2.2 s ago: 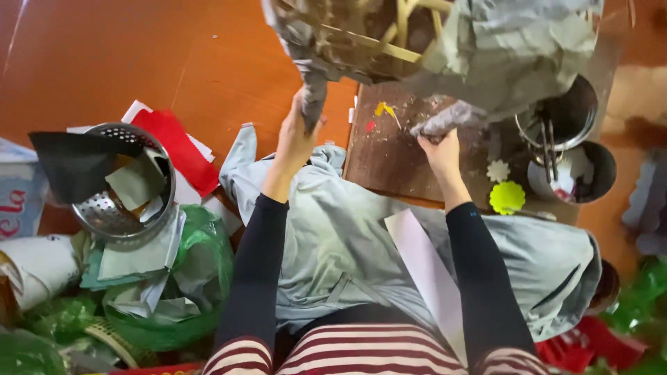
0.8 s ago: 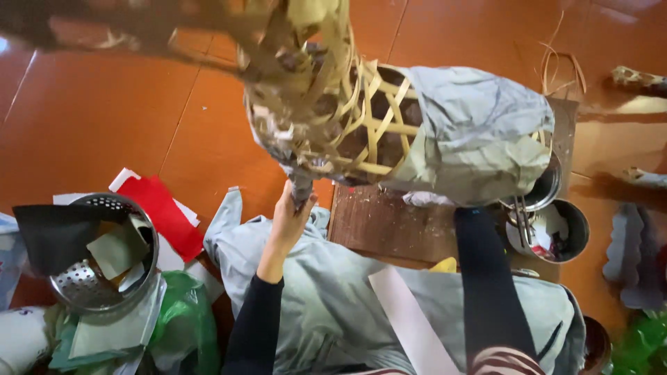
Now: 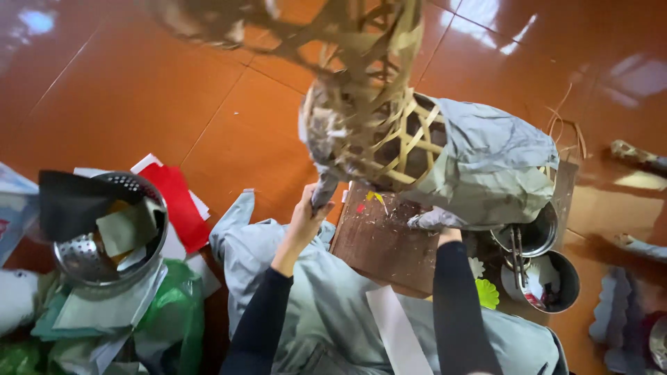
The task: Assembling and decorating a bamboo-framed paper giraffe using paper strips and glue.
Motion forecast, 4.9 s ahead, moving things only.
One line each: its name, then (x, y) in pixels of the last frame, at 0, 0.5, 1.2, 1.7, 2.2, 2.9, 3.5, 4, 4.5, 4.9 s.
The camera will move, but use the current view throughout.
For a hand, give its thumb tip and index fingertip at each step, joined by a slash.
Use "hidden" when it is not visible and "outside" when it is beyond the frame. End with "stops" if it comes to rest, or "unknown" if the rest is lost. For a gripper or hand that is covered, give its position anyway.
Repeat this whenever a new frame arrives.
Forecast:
bamboo-framed paper giraffe: (427, 151) (436, 133) (432, 133) (429, 134) (435, 135) (401, 142) (393, 134) (411, 54) (312, 122) (312, 122)
left hand: (331, 202)/(323, 190) (334, 212)/(318, 192) (329, 222)/(308, 200) (331, 120)/(345, 107) (343, 121)/(354, 123) (286, 205)/(283, 185) (308, 216)/(305, 207) (269, 157)/(255, 146) (342, 276)/(344, 267) (370, 341)/(362, 339)
right hand: (437, 199)/(438, 198) (425, 223)/(450, 202) (421, 218)/(453, 212) (412, 204)/(445, 200) (419, 211)/(446, 197) (400, 210)/(433, 194) (406, 204)/(420, 200) (379, 221)/(393, 205) (346, 242)/(346, 229) (337, 317)/(330, 296)

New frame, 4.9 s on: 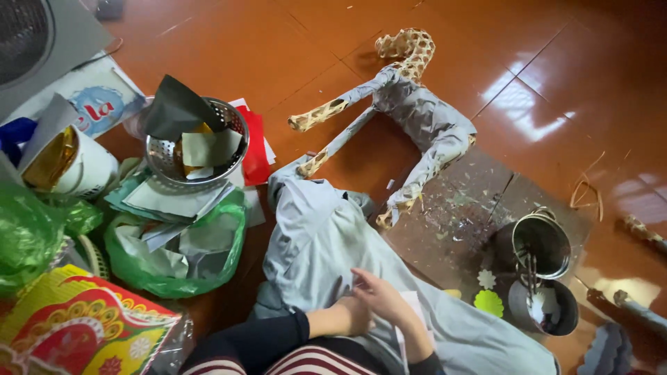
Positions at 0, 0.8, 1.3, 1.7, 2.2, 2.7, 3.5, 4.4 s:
steel colander with paper scraps: (196, 143) (196, 143) (178, 132) (215, 152) stops
black paper sheet: (177, 107) (177, 107) (177, 107) (177, 107) (205, 103) (302, 194) (363, 200) (376, 180)
left hand: (371, 326)/(362, 323) (364, 271)/(363, 269) (238, 158)/(235, 152) (227, 165)/(216, 184) (245, 116)/(228, 109) (282, 187)/(296, 182) (342, 217)/(345, 211) (352, 184)/(363, 193)
right hand: (355, 290)/(351, 270) outside (304, 276)/(308, 279) (309, 259)/(313, 260) (312, 254)/(318, 256) (362, 221)/(347, 216) (357, 238)/(354, 225) (394, 216)/(395, 207)

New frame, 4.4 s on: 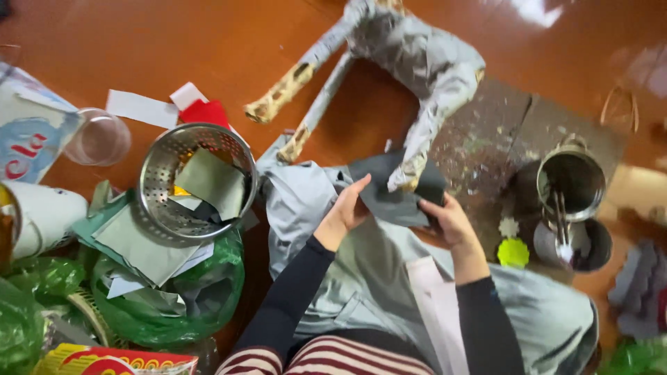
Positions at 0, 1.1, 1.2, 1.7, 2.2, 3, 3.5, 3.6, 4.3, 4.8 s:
bamboo-framed paper giraffe: (409, 52) (396, 71) (395, 70) (406, 76) (408, 82) (400, 78) (396, 74) (395, 76) (402, 80) (417, 123)
black paper sheet: (396, 193) (390, 171) (391, 171) (400, 171) (405, 190) (409, 193) (412, 190) (406, 188) (401, 187) (394, 182)
left hand: (368, 176)/(383, 183) (387, 178)/(385, 168) (390, 174)/(388, 166) (397, 165)/(379, 141) (407, 173)/(395, 147) (411, 179)/(397, 149) (412, 180)/(406, 163) (411, 179)/(406, 164) (406, 178)/(405, 170) (399, 176)/(395, 171)
right hand: (423, 202)/(422, 191) (415, 169)/(420, 171) (417, 168)/(423, 168) (412, 166)/(420, 157) (409, 172)/(418, 162) (425, 221)/(429, 213) (406, 209)/(408, 209) (412, 194)/(417, 196) (408, 179)/(417, 169) (445, 240)/(448, 238)

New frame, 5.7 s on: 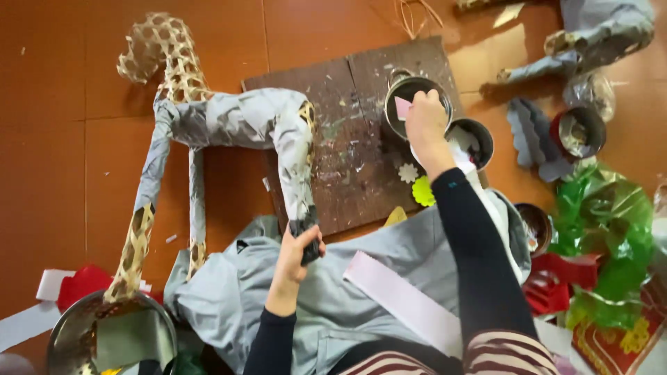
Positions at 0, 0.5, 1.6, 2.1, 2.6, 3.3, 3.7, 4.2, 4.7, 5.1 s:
bamboo-framed paper giraffe: (235, 120) (230, 106) (245, 124) (245, 124) (256, 122) (247, 129) (242, 131) (249, 133) (249, 116) (258, 98)
black paper sheet: (306, 237) (314, 230) (307, 210) (314, 225) (319, 238) (328, 239) (327, 247) (324, 246) stops
red paper strip with white back: (474, 193) (474, 197) (384, 286) (388, 250) (390, 244) (390, 243) (391, 201) (380, 194) (346, 220) (288, 150)
left hand: (316, 227)/(310, 225) (325, 219)/(324, 217) (284, 218)/(291, 217) (287, 215)/(290, 215) (303, 218)/(290, 207) (325, 225)/(319, 210) (331, 227)/(325, 216) (327, 232)/(321, 215) (289, 223)/(242, 213) (345, 168)/(354, 147)
right hand: (406, 106)/(412, 105) (397, 105)/(393, 86) (306, 246)/(294, 233) (348, 213)/(345, 213) (343, 206)/(343, 198) (344, 207)/(340, 202) (446, 210)/(431, 207) (313, 204)/(317, 201) (313, 200)/(303, 201) (319, 213)/(329, 202)

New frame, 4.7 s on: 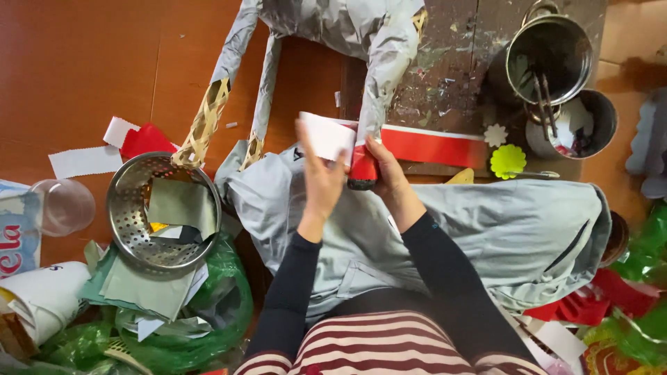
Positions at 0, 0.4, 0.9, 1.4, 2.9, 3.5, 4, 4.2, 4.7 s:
bamboo-framed paper giraffe: (333, 26) (345, 12) (355, 12) (337, 17) (332, 20) (315, 28) (322, 26) (326, 26) (345, 15)
black paper sheet: (362, 183) (364, 181) (368, 178) hidden (353, 193) (338, 187) (346, 188) (344, 189) (349, 187)
red paper strip with white back: (417, 146) (388, 47) (422, 137) (404, 127) (305, 80) (388, 133) (399, 149) (352, 147) (340, 103)
left hand: (342, 148)/(301, 121) (423, 103)/(445, 78) (383, 143)/(368, 122) (379, 149)/(363, 132) (312, 80)/(274, 56) (357, 140)/(338, 112) (360, 146)/(344, 120) (364, 154)/(344, 118) (324, 70)/(285, 35)
right hand: (370, 136)/(357, 136) (367, 155)/(380, 149) (405, 140)/(401, 132) (397, 147)/(392, 146) (360, 138)/(371, 111) (384, 132)/(390, 118) (355, 125)/(357, 125) (352, 114)/(353, 123) (365, 118)/(380, 102)

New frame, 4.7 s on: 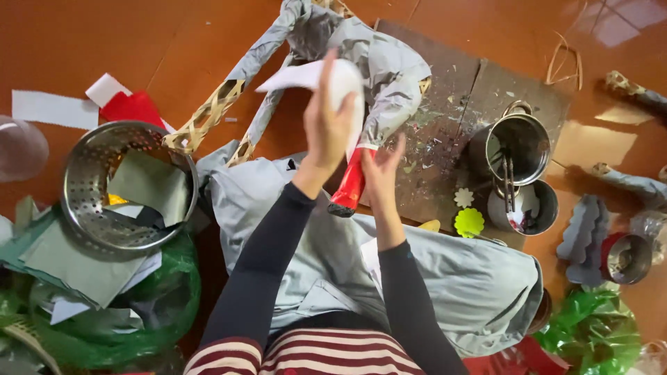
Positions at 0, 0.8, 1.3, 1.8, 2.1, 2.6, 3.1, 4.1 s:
red paper strip with white back: (352, 130) (396, 160) (372, 148) (361, 162) (365, 150) (359, 161) (353, 150) (372, 134)
left hand: (350, 98)/(328, 61) (380, 161)/(362, 123) (379, 157)/(363, 116) (380, 157)/(358, 120) (373, 159)/(353, 121) (374, 150)/(349, 110) (337, 143)/(336, 140) (378, 149)/(353, 102)
right hand: (368, 148)/(382, 137) (422, 173)/(422, 175) (390, 121)/(371, 120) (398, 127)/(387, 123) (378, 145)/(372, 136) (369, 135)/(362, 134) (375, 129)/(362, 130) (393, 128)/(389, 127)

